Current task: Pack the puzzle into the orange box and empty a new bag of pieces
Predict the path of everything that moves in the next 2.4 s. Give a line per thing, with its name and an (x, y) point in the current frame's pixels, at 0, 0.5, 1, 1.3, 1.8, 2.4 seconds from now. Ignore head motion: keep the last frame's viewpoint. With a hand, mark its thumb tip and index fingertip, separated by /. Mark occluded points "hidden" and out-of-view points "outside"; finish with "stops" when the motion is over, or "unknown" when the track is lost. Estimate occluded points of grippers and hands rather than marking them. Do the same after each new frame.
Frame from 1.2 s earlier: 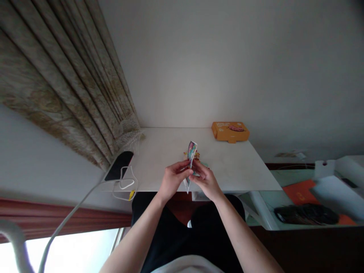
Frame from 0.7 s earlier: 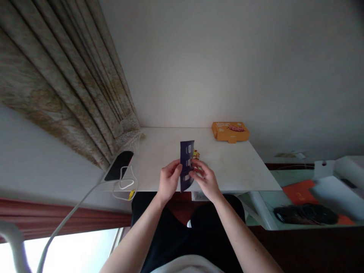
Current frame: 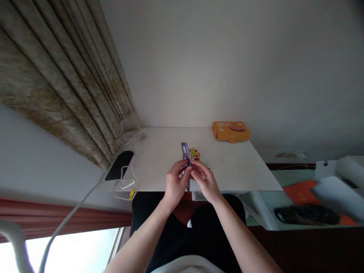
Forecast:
left hand: (189, 168)/(190, 162) (189, 167)/(186, 167) (188, 167)/(183, 151) (188, 167)/(184, 154) (182, 165)/(182, 159) (189, 174)/(187, 167)
right hand: (192, 171)/(190, 162) (189, 177)/(188, 165) (189, 180)/(186, 166) (189, 180)/(187, 166) (190, 176)/(190, 164) (198, 169)/(194, 166)

